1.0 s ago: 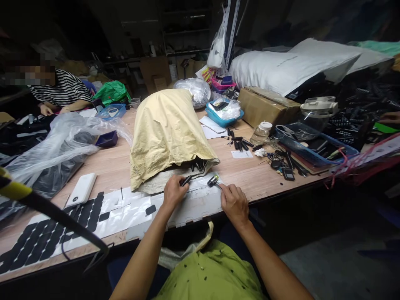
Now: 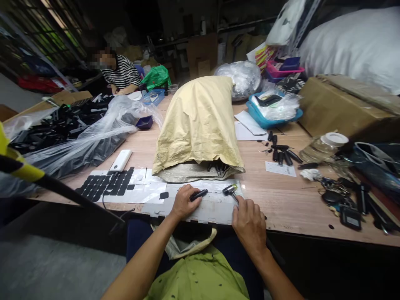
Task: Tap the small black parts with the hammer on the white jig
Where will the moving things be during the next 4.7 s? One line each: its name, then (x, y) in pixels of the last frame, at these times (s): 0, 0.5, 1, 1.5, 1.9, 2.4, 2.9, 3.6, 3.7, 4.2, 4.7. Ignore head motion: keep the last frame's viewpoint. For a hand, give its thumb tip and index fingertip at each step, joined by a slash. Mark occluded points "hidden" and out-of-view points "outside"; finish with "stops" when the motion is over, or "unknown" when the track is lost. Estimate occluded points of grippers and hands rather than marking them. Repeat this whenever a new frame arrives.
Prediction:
small metal hammer: (234, 196) (241, 195) (242, 192) (237, 191) (237, 192) (236, 197) (223, 199) (230, 198) (246, 195) (250, 192) (249, 192)
small black plastic part: (199, 194) (207, 195) (210, 192) (205, 191) (209, 195) (210, 192) (211, 191) (213, 191) (213, 191) (205, 222) hidden
left hand: (198, 197)/(201, 193) (206, 198)/(207, 193) (208, 196)/(209, 192) (204, 198)/(206, 180) (201, 195)/(210, 190) (207, 195)/(210, 190) (209, 194)/(212, 191) (209, 195)/(213, 192) (209, 195)/(213, 191) (198, 224)/(203, 219) (195, 202)/(198, 199)
right hand: (237, 206)/(236, 197) (243, 200)/(243, 196) (246, 199)/(245, 195) (240, 198)/(240, 193) (242, 200)/(241, 192) (241, 208)/(237, 204) (228, 211)/(221, 197) (237, 210)/(230, 198) (253, 208)/(248, 198) (256, 205)/(252, 194) (256, 204)/(250, 195)

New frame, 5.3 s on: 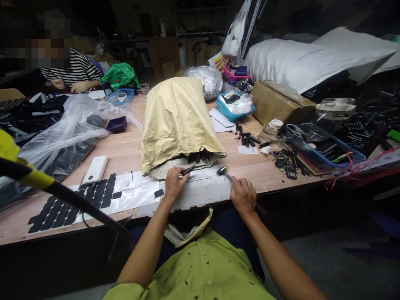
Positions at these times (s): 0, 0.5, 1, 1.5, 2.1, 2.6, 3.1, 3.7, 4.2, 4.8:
small metal hammer: (227, 176) (229, 175) (212, 186) (205, 188) (236, 174) (234, 172) (233, 172) (230, 173) stops
small black plastic part: (187, 171) (199, 182) (199, 182) (200, 182) (201, 183) (196, 216) hidden hidden hidden hidden
small black plastic part: hidden hidden hidden hidden hidden hidden hidden (185, 164) (200, 181) (202, 181)
left hand: (186, 174)/(186, 172) (198, 185)/(198, 183) (198, 186)/(200, 183) (199, 186)/(200, 184) (199, 187)/(200, 183) (193, 220)/(195, 213) (190, 210)/(191, 207) (184, 168)/(183, 171) (192, 190)/(201, 178) (199, 183)/(201, 179)
right hand: (234, 183)/(229, 177) (235, 182)/(229, 176) (219, 195)/(211, 187) (213, 196)/(205, 188) (241, 181)/(237, 176) (238, 180)/(235, 174) (237, 180)/(235, 174) (235, 181)/(232, 174) stops

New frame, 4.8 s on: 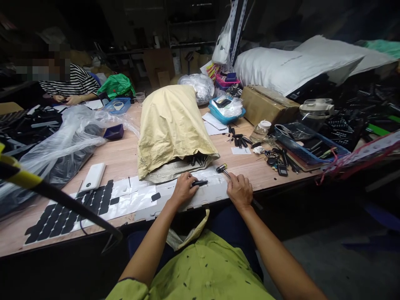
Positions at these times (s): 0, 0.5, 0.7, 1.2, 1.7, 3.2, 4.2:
small metal hammer: (226, 173) (215, 183) (210, 186) (202, 190) (232, 173) (227, 174) (206, 188)
small black plastic part: hidden hidden hidden hidden hidden (191, 174) (196, 185)
left hand: (197, 185)/(199, 182) (195, 189)/(197, 185) (196, 189)/(197, 185) (195, 189)/(197, 187) (197, 190)/(197, 187) (190, 177)/(190, 176) (196, 188)/(196, 186)
right hand: (231, 180)/(228, 174) (220, 189)/(213, 182) (215, 193)/(207, 185) (209, 197)/(201, 191) (238, 180)/(234, 176) (233, 181)/(229, 175) (213, 193)/(205, 187)

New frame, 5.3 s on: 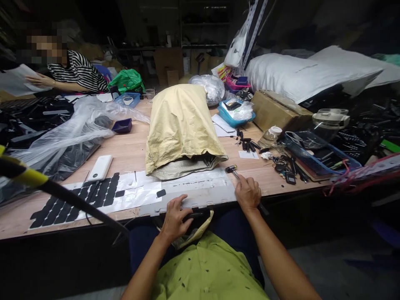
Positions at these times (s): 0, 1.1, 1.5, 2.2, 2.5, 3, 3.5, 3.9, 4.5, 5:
small metal hammer: (235, 173) (233, 175) (231, 174) (218, 183) (210, 188) (210, 189) (235, 173) (233, 174) stops
small black plastic part: hidden (189, 187) (192, 190) (200, 184) (200, 185) (202, 184) (202, 187) hidden hidden hidden
small black plastic part: hidden hidden hidden hidden hidden hidden hidden hidden (195, 159) (197, 187)
left hand: (189, 217)/(191, 213) (192, 187)/(191, 180) (189, 192)/(194, 184) (198, 188)/(199, 184) (200, 188)/(201, 184) (202, 189)/(202, 184) (200, 190)/(202, 185) (188, 227)/(191, 218) (195, 160)/(193, 162) (196, 189)/(197, 186)
right hand: (240, 183)/(237, 177) (237, 183)/(235, 177) (236, 183)/(234, 176) (224, 189)/(217, 181) (217, 194)/(210, 186) (217, 195)/(209, 188) (240, 182)/(236, 175) (238, 182)/(234, 175) stops

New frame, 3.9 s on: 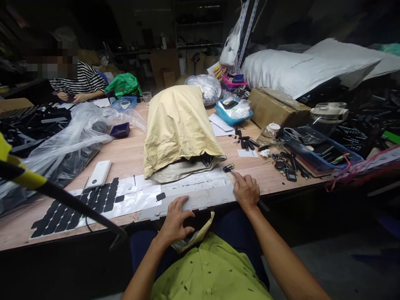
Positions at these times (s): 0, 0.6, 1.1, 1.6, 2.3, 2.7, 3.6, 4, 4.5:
small metal hammer: (233, 172) (230, 173) (232, 174) (216, 188) (208, 193) (238, 175) (235, 173) stops
small black plastic part: hidden (194, 160) (197, 188) (200, 186) (200, 186) (200, 187) hidden hidden hidden
left hand: (190, 228)/(193, 219) (194, 161)/(192, 163) (197, 189)/(197, 187) (200, 190)/(201, 187) (199, 189)/(202, 188) (200, 190)/(201, 187) (187, 228)/(191, 226) (199, 170)/(204, 166) (202, 173)/(203, 169)
right hand: (238, 181)/(234, 173) (236, 182)/(232, 174) (236, 181)/(232, 174) (223, 194)/(215, 187) (215, 199)/(206, 192) (243, 183)/(238, 177) (240, 181)/(237, 174) stops

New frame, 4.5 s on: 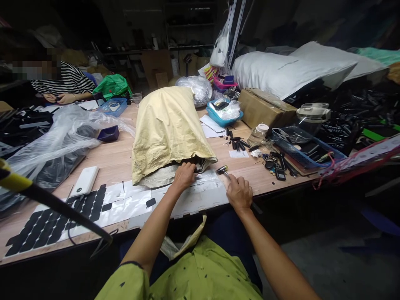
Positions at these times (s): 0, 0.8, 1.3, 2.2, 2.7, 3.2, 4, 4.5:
small metal hammer: (227, 175) (211, 186) (204, 189) (233, 171) (232, 171) (230, 173) (230, 172) (208, 189)
small black plastic part: (196, 170) (195, 186) (196, 185) (200, 190) hidden hidden hidden hidden
small black plastic part: hidden hidden hidden hidden hidden (193, 159) (195, 186) (195, 186)
left hand: (195, 175)/(195, 171) (195, 189)/(195, 185) (195, 189)/(196, 185) (197, 194)/(198, 190) (186, 233)/(186, 227) (193, 161)/(194, 163) (193, 189)/(194, 185) (194, 189)/(195, 186)
right hand: (231, 183)/(229, 175) (217, 192)/(211, 185) (210, 195)/(202, 189) (237, 177)/(233, 173) (235, 178)/(233, 173) (234, 179)/(231, 174) (234, 178)/(231, 173) (214, 195)/(206, 188)

